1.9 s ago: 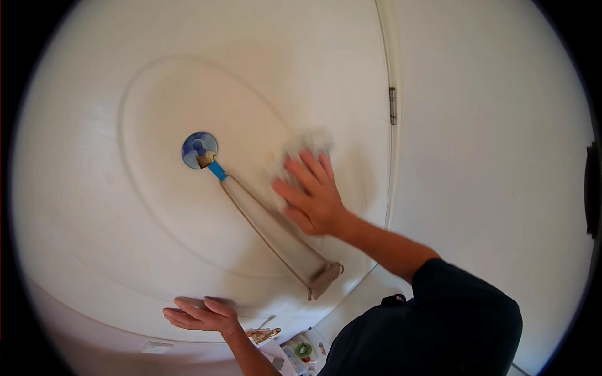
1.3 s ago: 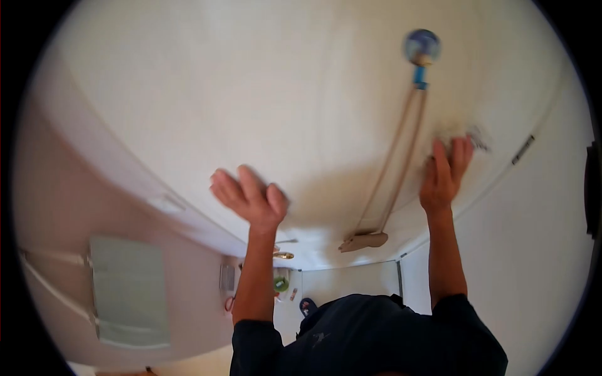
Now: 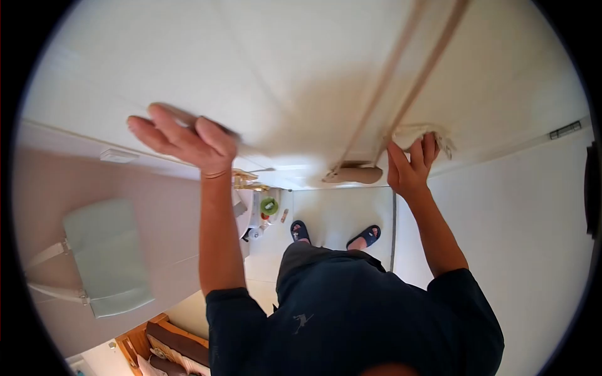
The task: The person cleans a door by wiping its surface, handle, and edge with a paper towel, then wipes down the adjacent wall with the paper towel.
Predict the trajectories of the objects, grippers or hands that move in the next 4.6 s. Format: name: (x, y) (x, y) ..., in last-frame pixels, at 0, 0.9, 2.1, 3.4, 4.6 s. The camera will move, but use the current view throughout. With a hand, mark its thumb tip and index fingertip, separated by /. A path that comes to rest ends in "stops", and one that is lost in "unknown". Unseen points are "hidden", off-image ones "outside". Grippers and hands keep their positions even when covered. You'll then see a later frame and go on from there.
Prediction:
patterned white paper towel: (421, 138) (408, 139) (412, 162) (453, 163) (463, 173)
left hand: (199, 116)/(153, 102) (226, 129)/(190, 107) (310, 148)/(291, 147) (320, 162)/(303, 165) (322, 158)/(315, 162)
right hand: (399, 146)/(386, 140) (390, 144)/(393, 137) (395, 165)/(393, 165) (424, 163)/(421, 166) (442, 166)/(457, 167)

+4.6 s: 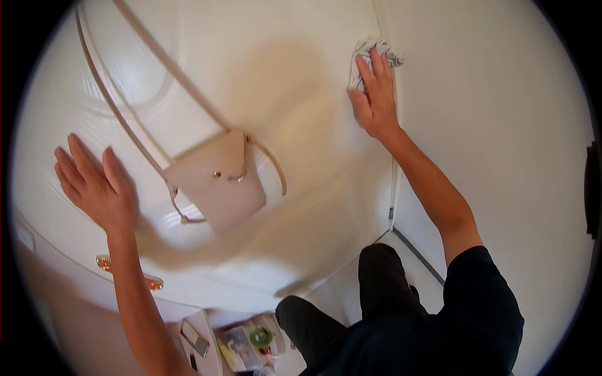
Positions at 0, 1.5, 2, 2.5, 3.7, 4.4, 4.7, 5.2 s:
patterned white paper towel: (374, 58) hidden hidden hidden (232, 270) (226, 274) (222, 279) (219, 276)

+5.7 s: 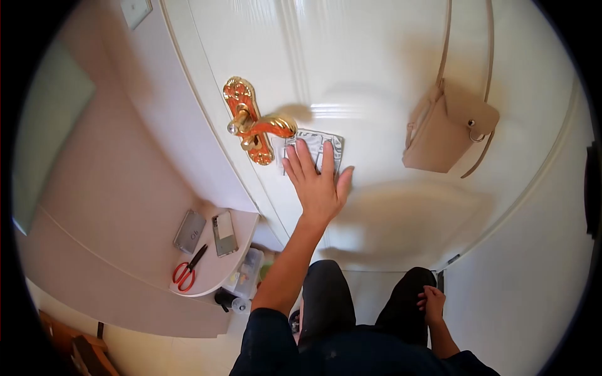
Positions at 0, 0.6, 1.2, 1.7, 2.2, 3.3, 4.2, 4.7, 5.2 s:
patterned white paper towel: (313, 150) (360, 100) (383, 50) (401, 11) outside (214, 29) (214, 96) (184, 115) (162, 132)
white door with gold handle: (367, 108) (367, 108) (367, 108) (367, 108) (367, 108) (367, 108) (367, 108) (366, 110) (356, 152)
left hand: (346, 161)/(321, 134) (400, 139)/(362, 92) (417, 95)/(389, 42) (417, 66)/(421, 14) (313, 31)/outside (253, 60)/(220, 18) (220, 120)/(218, 83) (181, 125)/(180, 90) (156, 130)/(184, 118)
right hand: (426, 284)/(423, 285) (428, 282)/(424, 283) (434, 277)/(424, 280) (437, 278)/(427, 281) (429, 277)/(423, 279) (417, 281)/(414, 281) (242, 149)/(260, 138) (235, 186)/(247, 171) (227, 237)/(234, 219)

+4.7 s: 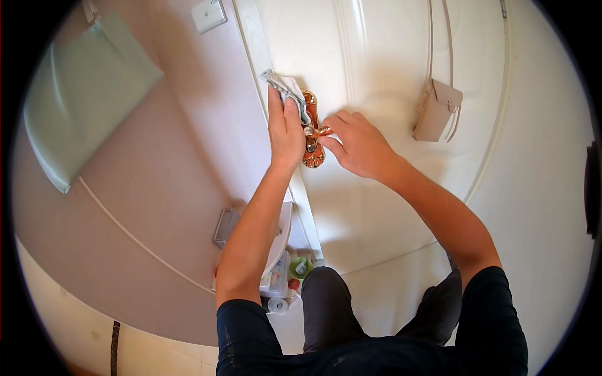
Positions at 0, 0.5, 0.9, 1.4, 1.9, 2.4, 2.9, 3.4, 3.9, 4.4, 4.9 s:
patterned white paper towel: (287, 92) (282, 96) (282, 99) (298, 157) (322, 231) (322, 239) (334, 249) (377, 281) (405, 303) (450, 322) (489, 317)
white door with gold handle: (386, 99) (387, 118) (387, 136) (388, 119) (386, 123) (379, 166) (379, 151) (440, 154) (457, 181) (484, 196) (490, 224)
left hand: (291, 96)/(279, 78) (288, 90)/(295, 91) (289, 95)/(295, 94) (311, 168)/(315, 159) (336, 241)/(335, 224) (336, 243)/(322, 226) (348, 253)/(331, 234) (388, 291)/(376, 265) (422, 313)/(412, 286) (432, 339)/(445, 310) (389, 321)/(401, 301)
right hand: (325, 137)/(330, 130) (338, 154)/(343, 143) (340, 159)/(346, 141) (352, 156)/(353, 140) (357, 165)/(352, 146) (355, 159)/(357, 140) (368, 157)/(369, 135) (422, 295)/(441, 267) (388, 329)/(412, 319) (434, 329)/(465, 327) (478, 320)/(508, 321)

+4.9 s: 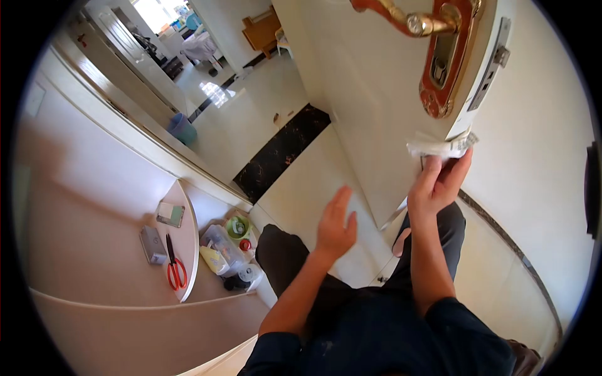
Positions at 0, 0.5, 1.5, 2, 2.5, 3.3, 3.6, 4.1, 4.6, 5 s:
patterned white paper towel: (444, 147) (442, 163) (492, 118) (496, 112) (491, 121) (477, 137) (475, 141) (469, 144) (494, 108) (475, 139)
white door with gold handle: (386, 75) (392, 81) (402, 45) stops
left hand: (353, 212)/(348, 187) (293, 213)/(290, 204) (301, 226)/(299, 219) (303, 226)/(300, 219) (305, 229)/(303, 222) (307, 231)/(305, 225) (308, 231)/(306, 223) (318, 234)/(313, 226) stops
right hand: (436, 154)/(466, 141) (439, 163)/(458, 149) (487, 118)/(502, 104) (492, 110)/(504, 96) (485, 119)/(499, 106) (470, 136)/(488, 124) (468, 139)/(489, 130) (463, 139)/(485, 132) (489, 110)/(511, 97) (472, 135)/(491, 122)

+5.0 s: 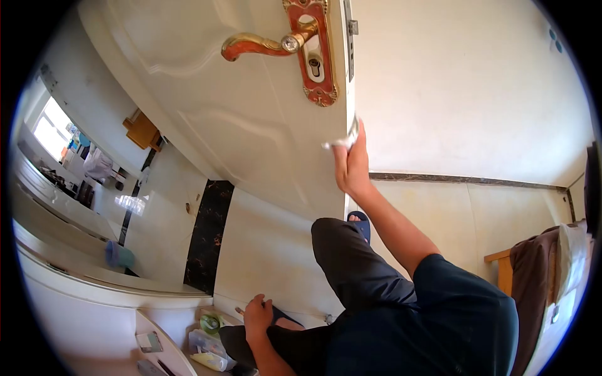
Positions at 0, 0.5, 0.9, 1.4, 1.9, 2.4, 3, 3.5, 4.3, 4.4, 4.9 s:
patterned white paper towel: (344, 140) (344, 167) (346, 163) (348, 175) (345, 203) (347, 167) (356, 149) (348, 174) (349, 169) (351, 164) (357, 150)
left hand: (269, 299)/(262, 293) (270, 298)/(263, 293) (270, 299)/(264, 295) (275, 301)/(269, 297) (280, 296)/(274, 291) stops
right hand: (339, 139)/(352, 113) (335, 165)/(350, 143) (333, 163)/(350, 140) (331, 180)/(344, 164) (331, 207)/(341, 193) (323, 173)/(339, 157) (328, 156)/(340, 142) (325, 174)/(336, 160) (325, 168)/(339, 152) (326, 164)/(339, 148) (330, 150)/(336, 138)

